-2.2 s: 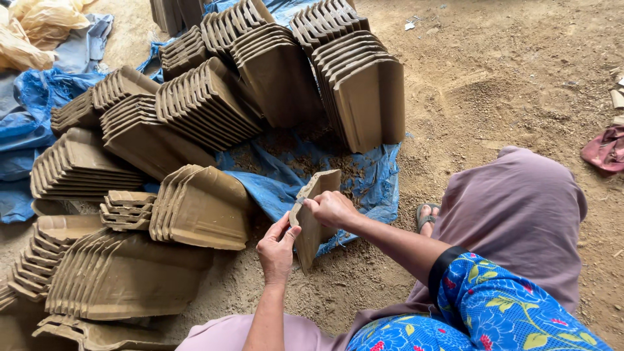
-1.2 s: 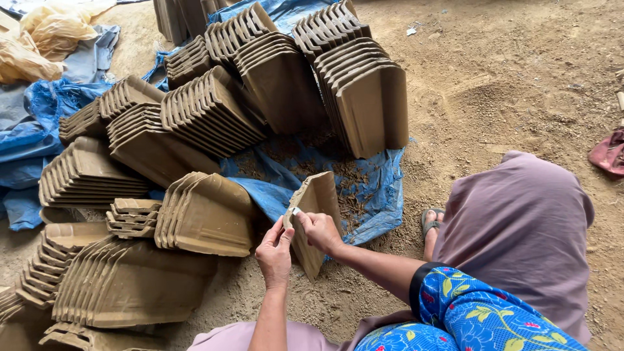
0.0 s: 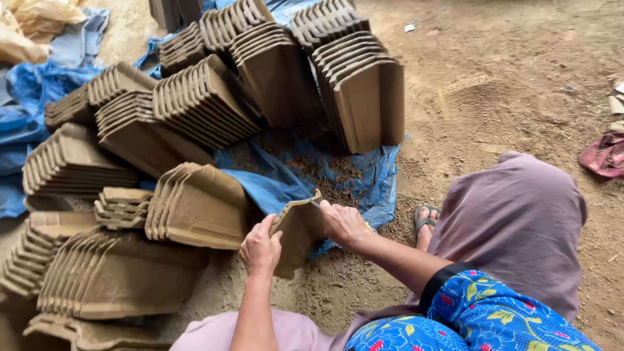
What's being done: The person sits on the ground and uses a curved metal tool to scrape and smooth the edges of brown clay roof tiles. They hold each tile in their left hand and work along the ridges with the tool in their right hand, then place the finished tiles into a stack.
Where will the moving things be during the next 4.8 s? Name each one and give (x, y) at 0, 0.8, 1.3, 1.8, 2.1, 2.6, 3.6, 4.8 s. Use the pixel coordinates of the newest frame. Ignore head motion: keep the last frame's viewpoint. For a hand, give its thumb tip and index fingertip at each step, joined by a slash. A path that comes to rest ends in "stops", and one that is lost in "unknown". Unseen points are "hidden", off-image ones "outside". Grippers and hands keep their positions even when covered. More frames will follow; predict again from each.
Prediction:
brown clay roof tile: (297, 230) (301, 232) (305, 234) (305, 235) (304, 236) (302, 239) (301, 244) (294, 235)
small metal scraping knife: (319, 205) (320, 219) (317, 212) (318, 207) (320, 209) (324, 212) (310, 234) (313, 220)
left hand: (280, 233)/(275, 217) (309, 223)/(293, 223) (309, 222)/(293, 223) (310, 226)/(295, 226) (312, 233)/(296, 230) (312, 235)/(296, 231) (307, 229)/(296, 232) (241, 245)/(254, 236)
right hand: (332, 215)/(329, 215) (337, 226)/(331, 228) (331, 218)/(328, 222) (332, 213)/(330, 215) (350, 217)/(353, 221) (334, 211)/(333, 215) (308, 234)/(314, 255) (329, 227)/(325, 228)

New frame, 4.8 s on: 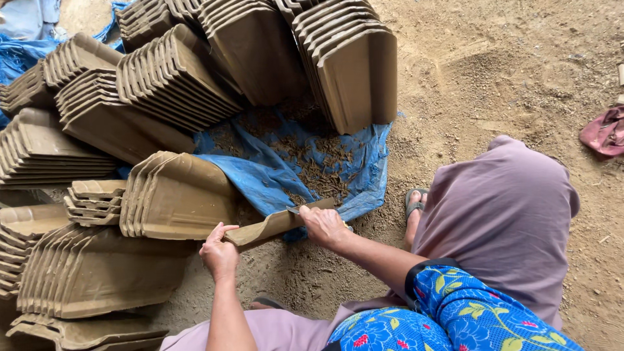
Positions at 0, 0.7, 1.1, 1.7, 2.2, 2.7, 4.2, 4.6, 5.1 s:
small metal scraping knife: (296, 212) (338, 199) (281, 220) (329, 207) (282, 213) (298, 210) (345, 206) (273, 212) (319, 195)
right hand: (313, 218)/(309, 219) (345, 201)/(346, 206) (290, 225)/(292, 227) (335, 212)/(339, 218) (288, 218)/(291, 219) (313, 217)/(310, 219) (349, 207)/(353, 212) (280, 223)/(282, 222) (320, 201)/(325, 206)

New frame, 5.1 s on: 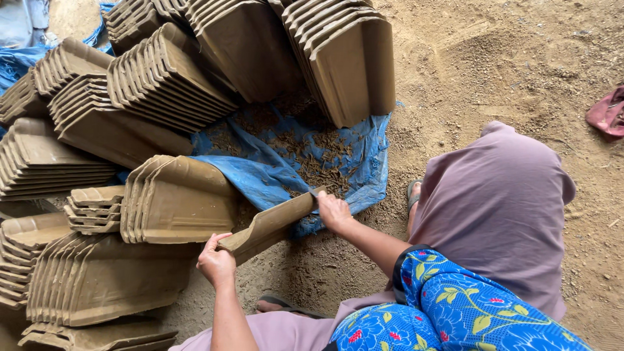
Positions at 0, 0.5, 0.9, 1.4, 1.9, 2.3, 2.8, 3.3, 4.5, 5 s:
brown clay roof tile: (271, 226) (282, 226) (283, 232) (285, 242) (269, 211) (289, 201) (280, 216) (284, 214) (284, 219) (290, 213)
small metal scraping knife: (316, 194) hidden hidden hidden (319, 202) (304, 200) (283, 197) (318, 173) (313, 181) (350, 171)
left hand: (218, 249)/(227, 235) (226, 243)/(241, 232) (247, 238)/(241, 209) (237, 235)/(231, 242) (255, 238)/(242, 223) (270, 242)/(271, 229) (262, 245)/(263, 225) stops
right hand: (317, 200)/(322, 205) (351, 214)/(356, 218) (326, 210)/(332, 219) (331, 227)/(333, 235) (312, 210)/(317, 212) (266, 228)/(275, 224) (294, 199)/(300, 200) (327, 175)/(329, 175) (326, 185)/(326, 187) (347, 169)/(357, 172)

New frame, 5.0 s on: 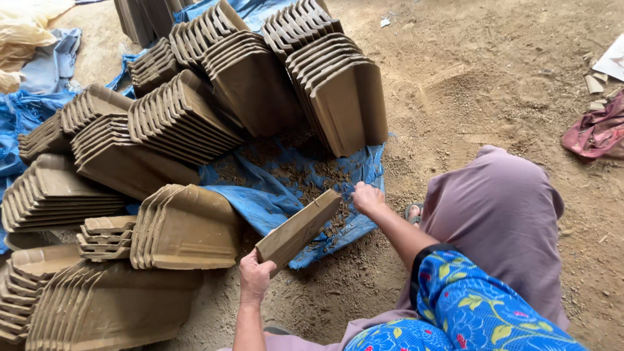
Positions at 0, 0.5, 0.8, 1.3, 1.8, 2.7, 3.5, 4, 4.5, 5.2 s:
brown clay roof tile: (298, 230) (293, 234) (291, 227) (294, 228) (285, 241) (278, 244) (273, 255) (275, 253) (275, 249) (295, 228)
small metal scraping knife: (353, 193) (309, 205) (283, 226) (242, 270) (324, 195) (323, 204) (369, 214) (320, 219) (311, 222) (278, 206)
left hand: (273, 265)/(276, 244) (276, 264)/(276, 245) (277, 263)/(276, 245) (267, 255)/(269, 260) (253, 248)/(253, 251) (235, 251)/(234, 259) (222, 267)/(225, 277) (227, 275)/(213, 279) (275, 252)/(266, 240) (286, 252)/(278, 237)
right hand: (350, 191)/(359, 194) (307, 204)/(308, 222) (282, 227)/(283, 246) (244, 273)/(258, 287) (332, 203)/(335, 204) (336, 210)/(332, 213) (349, 224)/(354, 223) (333, 230)/(324, 232) (307, 230)/(314, 226) (288, 206)/(290, 207)

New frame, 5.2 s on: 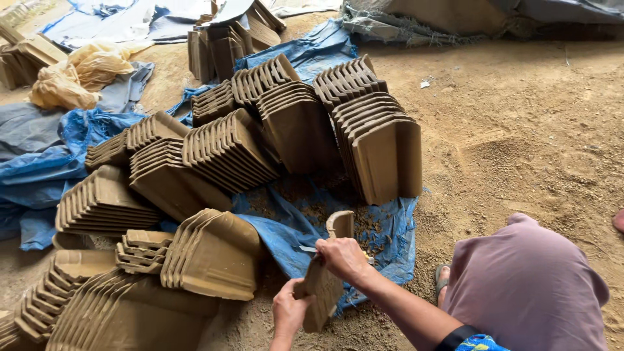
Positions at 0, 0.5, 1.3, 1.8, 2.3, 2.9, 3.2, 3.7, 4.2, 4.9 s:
brown clay roof tile: (325, 275) (323, 281) (330, 274) (342, 258) (330, 273) (323, 277) (322, 277) (318, 277) (316, 281) (306, 267)
small metal scraping knife: (312, 250) (323, 241) (339, 228) (353, 213) (340, 225) (322, 243) (325, 229) (340, 218) (300, 275) (344, 246)
left hand: (313, 299)/(307, 282) (313, 269)/(308, 259) (320, 274)/(316, 262) (339, 275)/(335, 261) (323, 272)/(318, 261) (314, 274)/(309, 264) (314, 277)/(308, 266) (301, 270)/(299, 263) (297, 269)/(295, 267) (277, 254)/(280, 252)
right hand: (321, 252)/(324, 252) (328, 258)/(329, 257) (351, 232)/(349, 231) (365, 219)/(363, 221) (333, 259)/(333, 264) (336, 247)/(336, 247) (338, 231)/(337, 231) (338, 224)/(348, 228) (300, 274)/(309, 290) (346, 249)/(351, 249)

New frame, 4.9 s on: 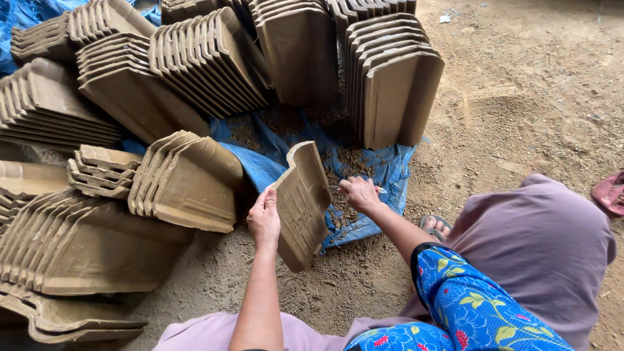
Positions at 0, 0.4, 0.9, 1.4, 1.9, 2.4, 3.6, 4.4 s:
brown clay roof tile: (300, 205) (304, 198) (298, 194) (297, 193) (296, 191) (295, 204) (413, 124) (404, 106)
small metal scraping knife: (337, 187) (330, 183) (336, 180) (330, 185) (331, 189) (332, 192) (476, 78) hidden
left hand: (270, 188)/(272, 186) (276, 183)/(277, 183) (263, 178)/(265, 179) (262, 178)/(265, 179) (261, 177)/(263, 178) (279, 203)/(260, 199) (368, 134)/(371, 136) (362, 94)/(353, 112)
right hand: (339, 190)/(344, 191) (323, 188)/(334, 189) (334, 180)/(337, 188) (330, 189)/(338, 189) (326, 190)/(333, 185) (328, 198)/(328, 197) (480, 93)/(477, 97) (451, 55)/(451, 64)

